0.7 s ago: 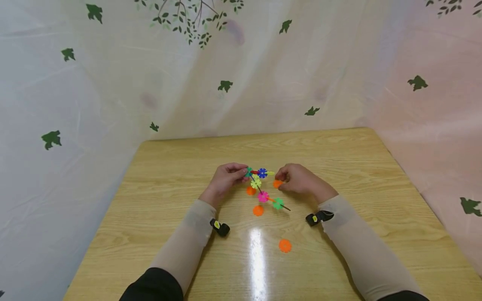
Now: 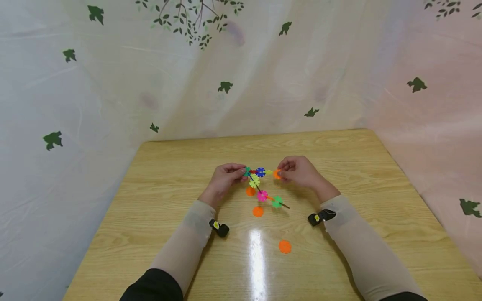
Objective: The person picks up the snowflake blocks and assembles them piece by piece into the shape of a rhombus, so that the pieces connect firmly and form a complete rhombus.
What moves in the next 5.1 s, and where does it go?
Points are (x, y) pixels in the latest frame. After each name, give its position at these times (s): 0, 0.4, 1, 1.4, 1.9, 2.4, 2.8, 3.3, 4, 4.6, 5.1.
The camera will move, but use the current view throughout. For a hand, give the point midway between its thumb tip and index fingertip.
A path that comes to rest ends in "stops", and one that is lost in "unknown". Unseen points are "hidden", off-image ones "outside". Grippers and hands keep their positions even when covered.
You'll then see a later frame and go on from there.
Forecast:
multicolored snowflake block assembly: (259, 186) (259, 184) (259, 185) (259, 185) (260, 186) (259, 185) (260, 185) (259, 185) (259, 186) (259, 186) (262, 200)
orange snowflake block: (277, 174) (277, 169) (275, 171) (275, 173) (275, 172) (274, 172) (274, 172) (274, 172) (273, 173) (272, 173) (269, 181)
left hand: (246, 169) (246, 169) (246, 169) (246, 170) (247, 171) (246, 171) (246, 171) (246, 170) (246, 171) (246, 170) (253, 178)
right hand: (279, 173) (279, 167) (278, 169) (277, 171) (277, 170) (277, 170) (277, 170) (277, 169) (276, 171) (275, 171) (270, 177)

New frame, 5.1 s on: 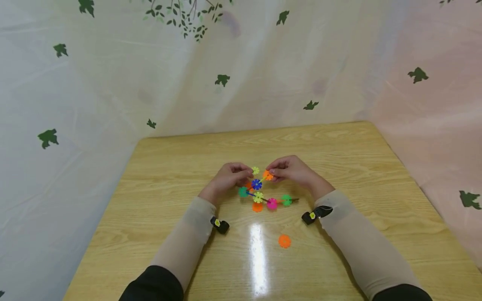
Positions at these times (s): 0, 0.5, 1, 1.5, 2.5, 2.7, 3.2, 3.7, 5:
multicolored snowflake block assembly: (262, 194) (255, 201) (266, 202) (266, 202) (267, 201) stops
orange snowflake block: (269, 175) (256, 182) (262, 183) (263, 185) (263, 184) (264, 183) (266, 184) (269, 185) (268, 187)
yellow-green snowflake block: (255, 171) (255, 171) (268, 176) (272, 178) (268, 178) (268, 179) (270, 179) (274, 181) (275, 180)
orange snowflake block: (249, 186) (249, 186) (249, 186) (249, 186) (249, 186) (249, 186) (249, 186) (252, 185) (283, 178)
left hand: (252, 172) (255, 180) (260, 182) (261, 182) (261, 181) (262, 181) (258, 174) (254, 183) (273, 181)
right hand: (269, 170) (262, 173) (270, 175) (273, 178) (269, 179) (269, 180) (272, 181) (277, 183) (284, 174)

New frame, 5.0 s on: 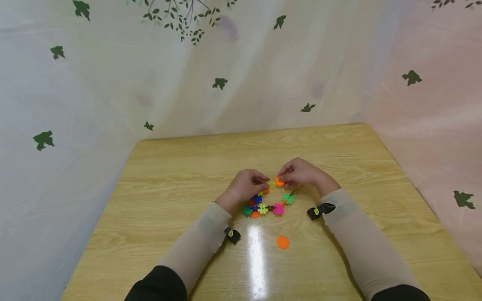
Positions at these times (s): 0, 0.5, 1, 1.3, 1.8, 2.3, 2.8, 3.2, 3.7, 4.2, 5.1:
multicolored snowflake block assembly: (267, 203) (264, 206) (262, 205) (261, 204) (259, 200) (258, 200) (256, 200) (254, 199) (258, 192) (264, 192) (264, 191)
orange snowflake block: (264, 191) (263, 193) (261, 188) (260, 185) (258, 181) (258, 186) (256, 186) (255, 185) (258, 177) stops
yellow-green snowflake block: (272, 184) (270, 187) (268, 185) (267, 184) (265, 181) (264, 183) (262, 183) (261, 182) (265, 175) stops
orange snowflake block: (279, 181) (277, 186) (274, 185) (273, 185) (272, 182) (270, 184) (268, 183) (267, 182) (271, 176) stops
left hand: (270, 185) (268, 187) (268, 185) (268, 185) (266, 180) (260, 182) (258, 181) (258, 180) (258, 170) (258, 211) (255, 211)
right hand: (281, 178) (278, 182) (275, 182) (275, 182) (274, 180) (272, 180) (270, 180) (269, 179) (272, 172) stops

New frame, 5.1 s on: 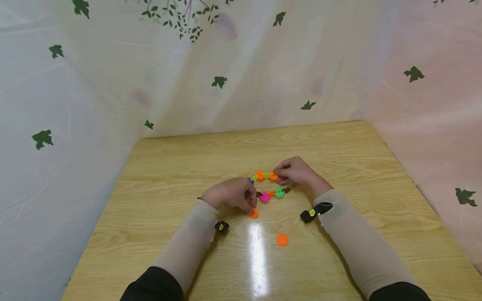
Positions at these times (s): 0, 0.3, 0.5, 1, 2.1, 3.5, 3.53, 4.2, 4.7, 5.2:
multicolored snowflake block assembly: (264, 191) (263, 192) (258, 193) (255, 209) (280, 212) (275, 170) stops
orange snowflake block: (260, 176) (260, 177) (259, 179) (249, 196) (266, 208) hidden hidden hidden hidden hidden
yellow-green snowflake block: (267, 175) (267, 177) (266, 179) (255, 191) (265, 201) hidden hidden hidden hidden hidden
orange snowflake block: (273, 176) (274, 178) (272, 179) (262, 188) (263, 194) (268, 191) (268, 190) (268, 186) stops
orange snowflake block: (254, 213) (256, 198) (255, 180) (258, 178) (254, 180) (261, 185) stops
left hand: (254, 211) (254, 194) (253, 179) (256, 176) (253, 178) (259, 187) stops
right hand: (275, 172) (275, 173) (274, 176) (265, 182) (265, 184) (268, 192) (268, 191) stops

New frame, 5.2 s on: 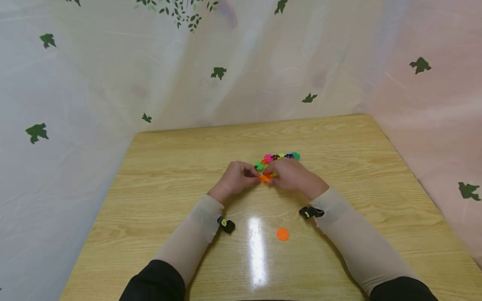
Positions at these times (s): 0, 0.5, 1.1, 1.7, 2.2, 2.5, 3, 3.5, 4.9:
multicolored snowflake block assembly: (276, 160) (274, 162) (275, 162) (275, 162) (276, 161) (277, 161) (278, 164) (278, 165) (280, 185)
orange snowflake block: (283, 234) (283, 234) (283, 234) (283, 236) (256, 185) (252, 181) (257, 178) (257, 179) (257, 182)
left hand: (261, 179) (261, 179) (279, 208) (283, 237) (259, 188) (251, 180) (255, 176) stops

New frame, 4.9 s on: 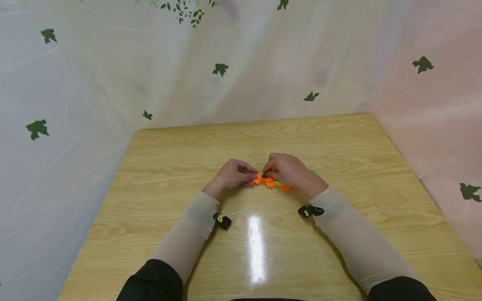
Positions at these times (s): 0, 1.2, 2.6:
multicolored snowflake block assembly: (280, 181) (281, 182) (272, 187)
orange snowflake block: (285, 187) (285, 189) (262, 193)
yellow-green snowflake block: (278, 185) hidden (259, 187)
orange snowflake block: (270, 182) (270, 183) (256, 180)
orange snowflake block: (264, 181) (264, 180) (253, 174)
orange snowflake block: (258, 179) (257, 180) (250, 168)
left hand: (257, 175) (258, 175) (249, 165)
right hand: (265, 175) (264, 175) (277, 177)

